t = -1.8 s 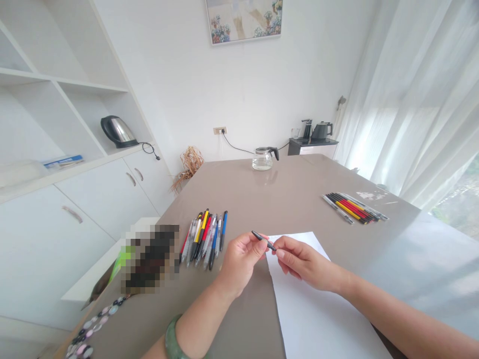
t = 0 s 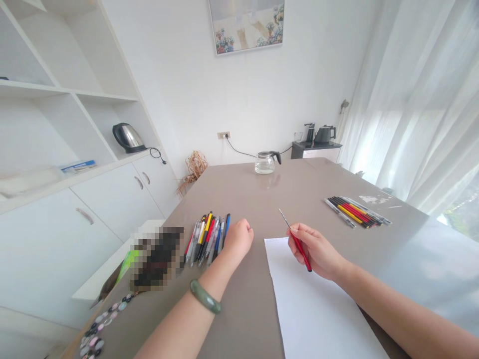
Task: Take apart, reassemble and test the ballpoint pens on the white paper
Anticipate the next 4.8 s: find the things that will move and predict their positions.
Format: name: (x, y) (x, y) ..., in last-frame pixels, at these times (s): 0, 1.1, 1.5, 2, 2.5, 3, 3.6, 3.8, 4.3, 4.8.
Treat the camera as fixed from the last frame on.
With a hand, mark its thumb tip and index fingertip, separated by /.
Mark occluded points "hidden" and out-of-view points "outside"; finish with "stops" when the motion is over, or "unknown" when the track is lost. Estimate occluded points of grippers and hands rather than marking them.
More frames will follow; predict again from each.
red pen barrel: (302, 251) (304, 250) (304, 249) (287, 266) (268, 278) (270, 279) (266, 277) (257, 271) (254, 269) (259, 275)
thin ink refill: (286, 221) (288, 219) (287, 218) (283, 226) (280, 234) (282, 243) (277, 239) (262, 231) (258, 229) (268, 235)
small metal spring: (281, 212) (284, 210) (283, 210) (281, 216) (283, 224) (285, 233) (290, 215) (286, 217) (277, 222) (268, 226)
black pen cap with clip: (309, 268) (312, 266) (312, 267) (289, 289) hidden hidden hidden hidden hidden (254, 296)
left hand: (251, 231)/(251, 232) (254, 227)/(252, 228) (254, 227)/(253, 228) (283, 254)/(283, 253) (273, 249)/(281, 255) (277, 253)/(284, 259) (271, 250)/(277, 258) (259, 243)/(266, 249) (254, 241)/(263, 246) (263, 246)/(273, 254)
right hand: (296, 231)/(293, 240) (299, 230)/(295, 236) (298, 231)/(295, 237) (289, 238)/(287, 248) (280, 249)/(273, 254) (289, 237)/(289, 247) (288, 221)/(292, 230) (276, 224)/(280, 226) (272, 229)/(274, 229) (277, 242)/(275, 249)

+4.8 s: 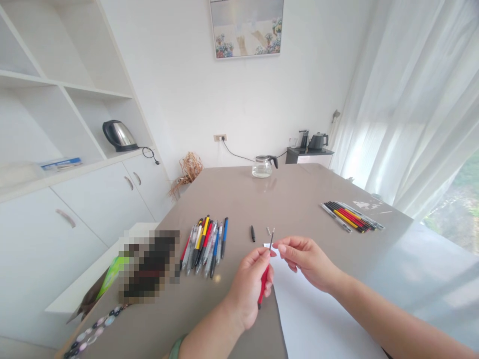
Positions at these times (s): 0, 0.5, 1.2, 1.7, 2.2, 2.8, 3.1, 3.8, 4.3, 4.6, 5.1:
red pen barrel: (263, 282) (269, 291) (269, 283) (272, 280) (294, 237) (282, 256) (275, 251) (275, 251) (275, 251) (276, 250) (311, 222)
thin ink refill: (272, 240) (285, 236) (282, 227) stops
black pen cap with clip: (259, 305) (263, 312) (263, 310) (268, 306) (280, 235) hidden hidden hidden hidden hidden (309, 212)
left hand: (268, 252)/(277, 259) (277, 259)/(284, 267) (274, 260)/(282, 260) (275, 258)/(283, 257) (258, 244)/(274, 254) (275, 258)/(280, 257) (266, 252)/(274, 251) (264, 252)/(273, 254) (265, 252)/(274, 255) (265, 251)/(275, 256) (259, 245)/(277, 250)
right hand: (282, 247)/(279, 255) (292, 227)/(291, 235) (280, 225)/(283, 227) (281, 221)/(281, 229) (302, 237)/(301, 239) (292, 248)/(292, 254) (303, 240)/(297, 235) (295, 229)/(295, 228) (296, 225)/(297, 226) (293, 246)/(287, 247) (313, 227)/(318, 230)

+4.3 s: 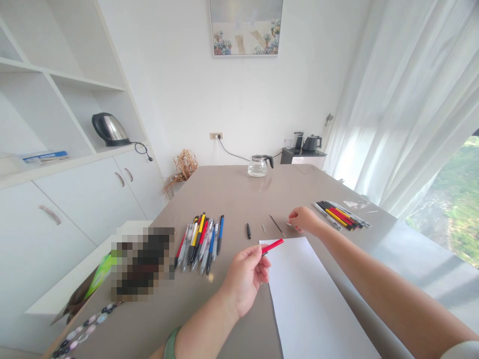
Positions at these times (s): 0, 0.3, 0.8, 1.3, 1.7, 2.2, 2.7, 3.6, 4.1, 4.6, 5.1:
red pen barrel: (271, 246) (271, 245) (305, 219) (279, 243) (277, 242) (284, 253) (267, 239) (234, 230) (249, 239) (257, 245) (259, 245)
black pen cap with clip: hidden hidden (305, 210) (298, 228) (292, 247) (282, 276) (275, 257) (275, 260) (293, 224) (298, 221) (298, 222)
left hand: (261, 247)/(270, 250) (262, 246)/(270, 251) (255, 241)/(272, 246) (270, 250)/(277, 255) (266, 248)/(274, 258) (282, 261)/(290, 274) (274, 252)/(282, 260) (251, 238)/(253, 242) (254, 241)/(258, 244) (259, 246)/(265, 252) (263, 249)/(269, 256)
right hand: (290, 223)/(291, 223) (288, 242)/(282, 243) (307, 224)/(311, 226) (294, 233)/(295, 239) (293, 234)/(293, 242) (292, 236)/(285, 239) (274, 263)/(277, 276) (280, 265)/(288, 274) (298, 229)/(298, 242) (300, 222)/(304, 227) (299, 223)/(308, 228)

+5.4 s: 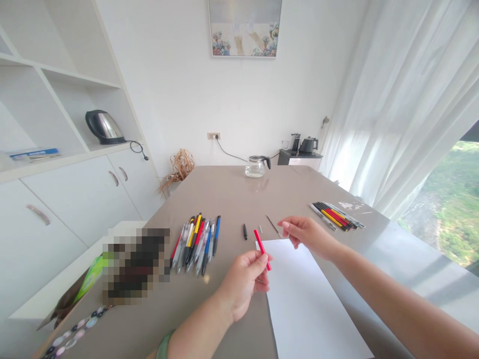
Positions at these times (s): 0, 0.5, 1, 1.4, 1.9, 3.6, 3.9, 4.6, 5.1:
red pen barrel: (262, 249) (300, 226) (279, 274) (274, 265) (270, 264) hidden (316, 220) stops
left hand: (267, 255)/(271, 262) (264, 249)/(278, 261) (277, 262)/(283, 279) (274, 261)/(279, 276) (271, 261)/(275, 275) (287, 321)/(293, 290) (288, 322)/(293, 290) (290, 319)/(296, 286) unknown
right hand: (286, 224)/(282, 228) (302, 224)/(302, 226) (285, 246)/(290, 257) (302, 229)/(294, 225) (307, 222)/(308, 225) unknown

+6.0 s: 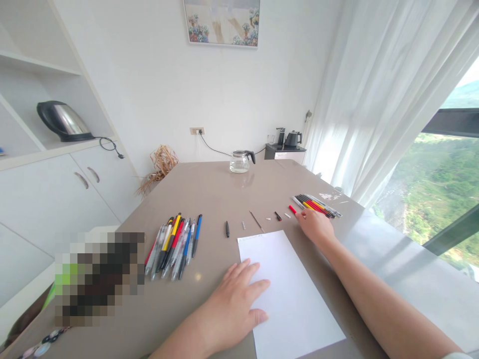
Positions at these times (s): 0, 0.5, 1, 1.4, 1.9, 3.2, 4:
red pen barrel: (295, 212) (298, 204) (258, 267) (254, 258) (239, 242) (251, 254) (253, 257)
black pen cap with clip: (278, 216) (278, 216) (278, 216) (278, 216) (277, 214) (267, 243) (263, 252)
right hand: (301, 214)/(303, 221) (303, 213)/(302, 219) (271, 265)/(268, 268) (279, 233)/(277, 240) (280, 217)/(283, 222) (276, 244)/(276, 241) (271, 249)/(272, 252)

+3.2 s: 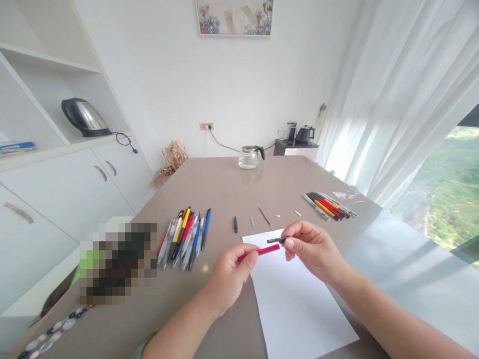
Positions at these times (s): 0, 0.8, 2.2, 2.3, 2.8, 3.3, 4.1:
red pen barrel: (261, 251) (263, 255) (244, 251) (244, 251) (245, 250) (242, 250) (241, 252)
black pen cap with clip: (278, 240) (274, 250) (247, 227) (246, 228) (237, 230) (234, 232) (231, 237)
white pen push button: (298, 212) (298, 212) (285, 207) (276, 215) (262, 255) (256, 263) (256, 267)
left hand: (257, 252)/(264, 256) (257, 254)/(262, 266) (244, 246)/(249, 230) (245, 246)/(250, 231) (246, 245)/(243, 230) (243, 243)/(241, 230) (236, 239)/(239, 236)
right hand: (289, 242)/(288, 239) (283, 247)/(283, 250) (289, 212)/(289, 215) (283, 218)/(283, 221) (274, 264)/(267, 262) (272, 274)/(264, 272) (270, 280)/(260, 278)

